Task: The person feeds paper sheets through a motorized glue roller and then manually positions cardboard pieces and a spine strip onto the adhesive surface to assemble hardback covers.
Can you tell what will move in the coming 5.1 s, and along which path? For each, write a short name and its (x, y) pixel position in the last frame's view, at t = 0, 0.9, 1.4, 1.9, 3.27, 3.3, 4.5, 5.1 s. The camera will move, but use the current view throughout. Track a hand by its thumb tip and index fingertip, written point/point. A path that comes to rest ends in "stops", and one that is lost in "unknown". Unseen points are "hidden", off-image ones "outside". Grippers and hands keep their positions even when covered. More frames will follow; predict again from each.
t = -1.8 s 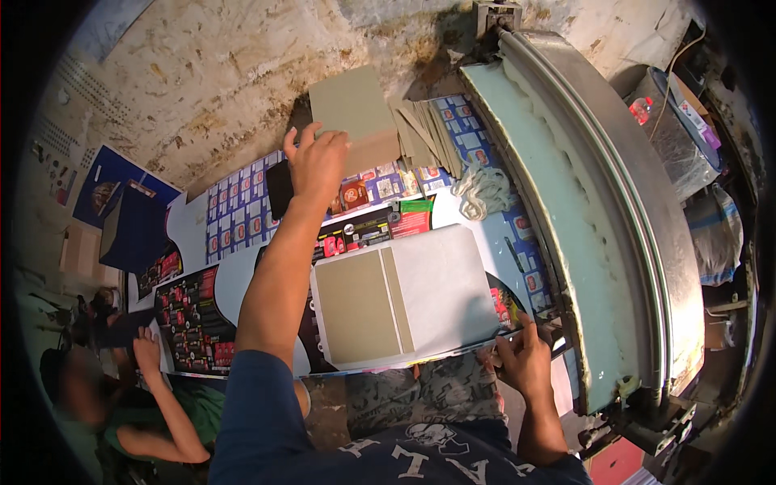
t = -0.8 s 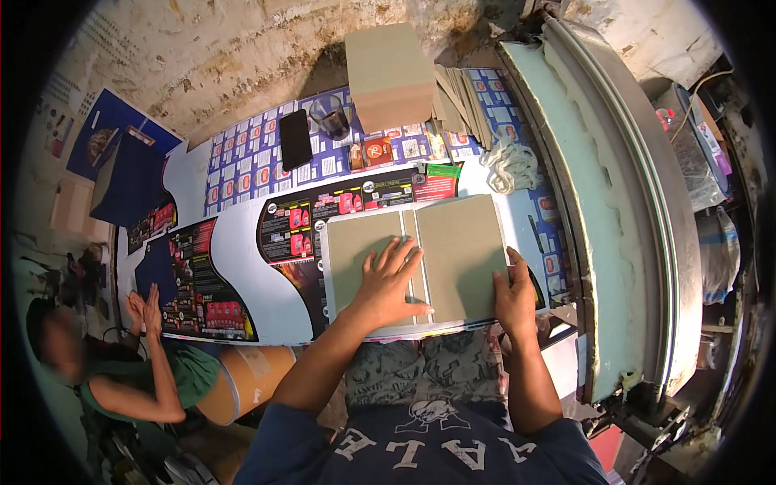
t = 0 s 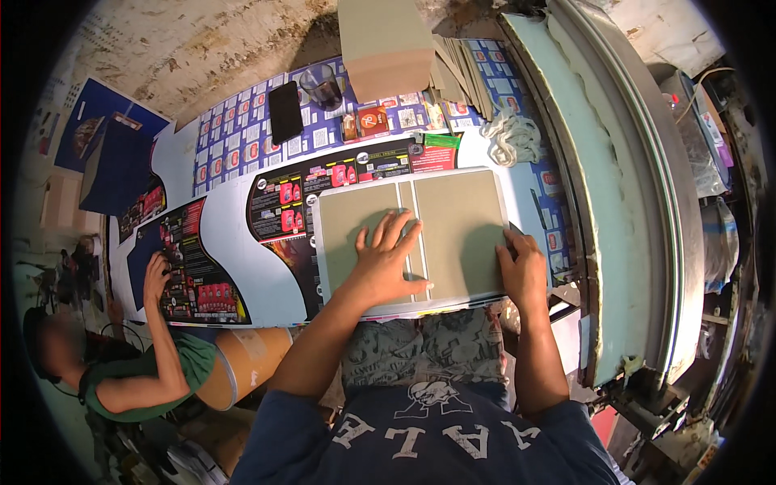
blue and white cover sheet: (418, 240) (418, 240) (418, 240) (418, 240) (251, 287) (255, 285) (114, 295) (114, 295)
grey cardboard panel: (359, 240) (359, 240) (359, 240) (359, 240) (234, 301) (240, 299) hidden hidden
grey cardboard panel: (463, 235) (460, 235) (462, 235) (462, 235) (277, 286) (282, 282) (105, 298) (105, 298)
blue and white cover sheet: hidden hidden hidden hidden hidden hidden (676, 215) (650, 181)
left hand: (422, 289)/(416, 227) (422, 287)/(416, 226) (419, 284)/(414, 222) (424, 288)/(417, 226) (343, 292)/(342, 256) (345, 302)/(344, 268) (414, 260)/(421, 231) (528, 245)/(529, 216)
right hand: (503, 248)/(507, 233) (500, 244)/(504, 234) (439, 229)/(440, 196) (438, 232)/(437, 200) (499, 357)/(521, 341) (500, 359)/(522, 343) (715, 212)/(718, 206) (656, 165)/(672, 153)

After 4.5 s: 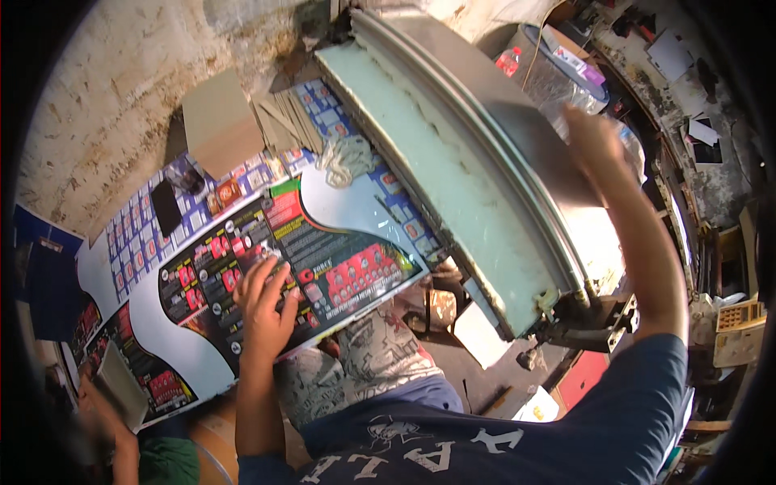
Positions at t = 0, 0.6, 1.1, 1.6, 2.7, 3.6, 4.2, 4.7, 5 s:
blue and white cover sheet: (546, 152) (507, 136) (508, 138) (508, 142) (407, 155) (294, 285) stops
grey cardboard panel: (213, 104) (213, 104) (213, 104) (213, 104) (213, 104) (213, 104) (196, 113) (252, 302) (258, 295)
left hand: (289, 297)/(283, 271) (371, 245)/(364, 221) (500, 185)/(495, 192) (501, 180)/(496, 190) (288, 236)/(277, 224) (219, 288)/(200, 277) (198, 330)/(184, 322) (238, 328)/(249, 319) (245, 334)/(221, 305)
right hand: (575, 125)/(578, 118) (495, 118)/(514, 100) unknown

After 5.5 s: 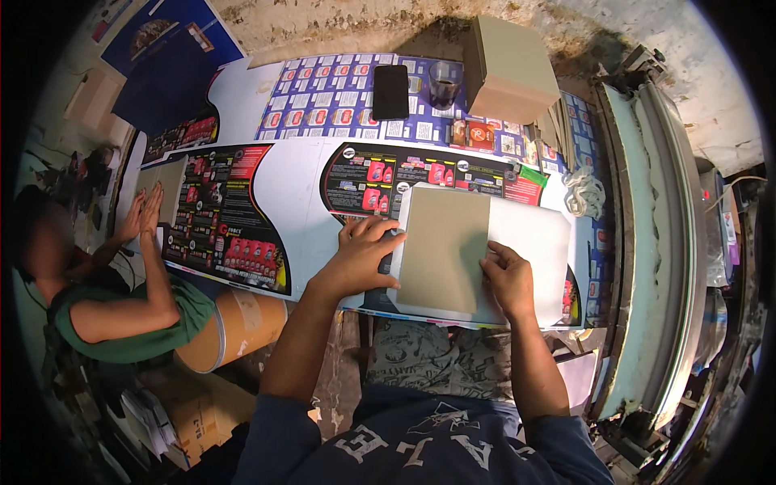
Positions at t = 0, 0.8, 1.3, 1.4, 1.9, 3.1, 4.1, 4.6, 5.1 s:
cardboard spine strip: hidden hidden hidden hidden hidden (557, 130) (476, 213) (505, 261) (505, 267)
left hand: (394, 290)/(402, 238) (393, 289)/(404, 238) (393, 287)/(404, 236) (393, 287)/(404, 236) (390, 288)/(402, 237) (351, 302)/(332, 262) (488, 259)/(487, 254) (472, 268)/(471, 234) (472, 271)/(472, 238)
right hand: (483, 262)/(487, 246) (483, 264)/(489, 247) (483, 263)/(490, 247) (484, 263)/(491, 248) (484, 262)/(490, 247) (556, 167)/(569, 162) (504, 270)/(516, 242) (516, 241)/(521, 203) (515, 246)/(518, 209)

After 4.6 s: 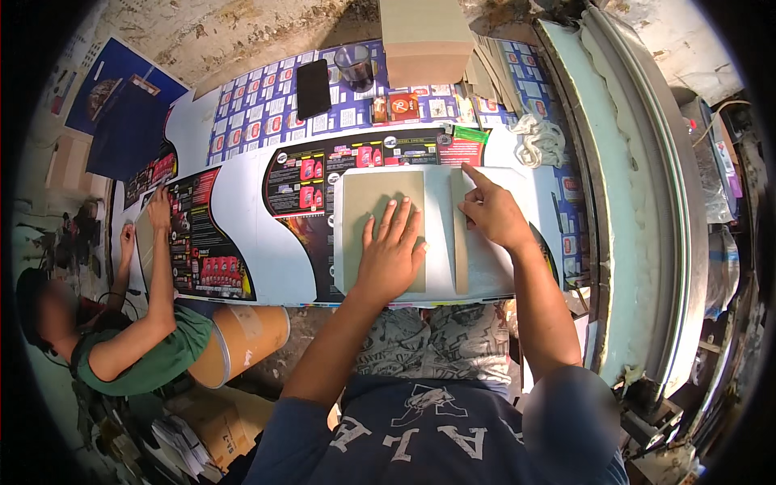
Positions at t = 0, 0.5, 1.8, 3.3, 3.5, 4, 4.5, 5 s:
cardboard spine strip: (460, 230) (460, 236) (437, 229) stops
grey cardboard panel: (424, 18) (424, 18) (424, 18) (424, 18) (424, 18) (424, 18) (421, 13) (508, 198)
left hand: (422, 245)/(415, 210) (425, 247)/(418, 213) (438, 286)/(431, 228) (432, 274)/(426, 227) (431, 283)/(427, 227) (431, 285)/(426, 228) (407, 57)/(401, 37) (470, 123)/(465, 110)
right hand: (464, 208)/(466, 166) (466, 213)/(465, 173) (444, 207)/(445, 170) (441, 263)/(437, 208) (441, 267)/(439, 206) (441, 266)/(439, 206) (485, 259)/(502, 221) (545, 226)/(562, 191)

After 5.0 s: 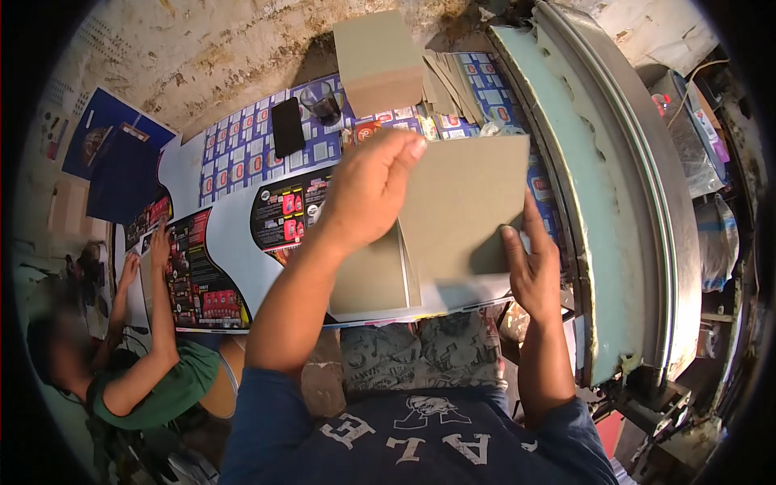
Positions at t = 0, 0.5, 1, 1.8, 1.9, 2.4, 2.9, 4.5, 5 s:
blue and white cover sheet: (417, 273) (417, 273) (417, 273) (417, 273) (417, 273) (417, 273) (417, 273) (355, 254) (242, 272)
grey cardboard panel: (366, 262) (366, 262) (366, 262) (366, 262) (366, 262) (366, 262) (366, 262) (300, 261) (207, 262)
cardboard spine strip: (411, 276) (411, 276) (411, 276) (411, 276) (411, 276) (411, 276) (411, 276) (348, 266) (237, 271)
grey cardboard panel: (463, 209) (458, 242) (456, 243) (456, 243) (453, 242) (455, 243) (455, 243) (388, 251) (259, 277)
left hand: (414, 145)/(410, 133) (418, 299)/(412, 236) (419, 298)/(415, 238) (416, 297)/(413, 238) (415, 295)/(411, 236) (416, 286)/(412, 235) (418, 287)/(413, 236) (335, 270)/(333, 238) (218, 277)/(208, 254)
right hand: (509, 229)/(522, 192) (491, 244)/(501, 221) (491, 241)/(499, 220) (492, 234)/(493, 220) (490, 232)/(493, 219) (428, 241)/(433, 208) (429, 241)/(434, 209) (475, 320)/(484, 295) (506, 369)/(525, 360)

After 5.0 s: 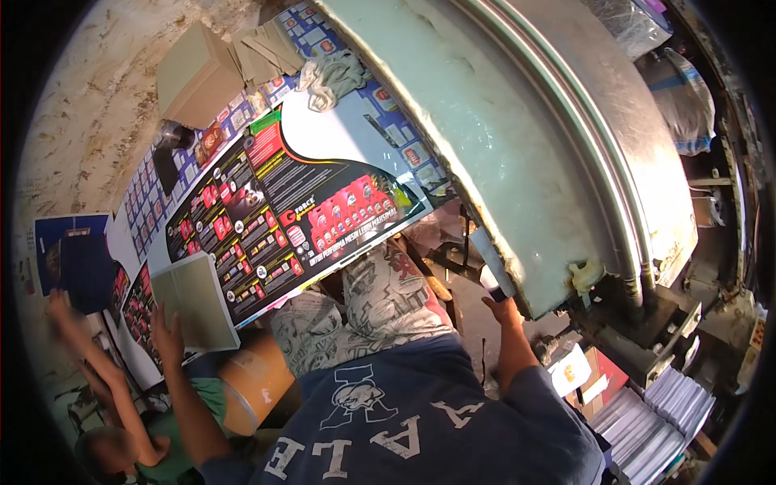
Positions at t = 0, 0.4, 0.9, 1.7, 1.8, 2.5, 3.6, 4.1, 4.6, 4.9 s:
blue and white cover sheet: (492, 269) (490, 263) (509, 273) (574, 36) (586, 43) (541, 21) (535, 25) (531, 27) (529, 27) (520, 29)
left hand: (173, 319)/(159, 304) (214, 290)/(200, 268) (284, 277)/(270, 250) (255, 262)/(239, 243) (256, 259)/(241, 240) (517, 80)/(508, 91) (505, 76)/(483, 73) (500, 90)/(487, 83) (487, 81)/(489, 76) (432, 74)/(432, 66)
right hand: (485, 301)/(504, 283) (507, 298)/(514, 288) (623, 270)/(628, 273) (558, 14)/(564, 15) (572, 22)/(581, 7) unknown

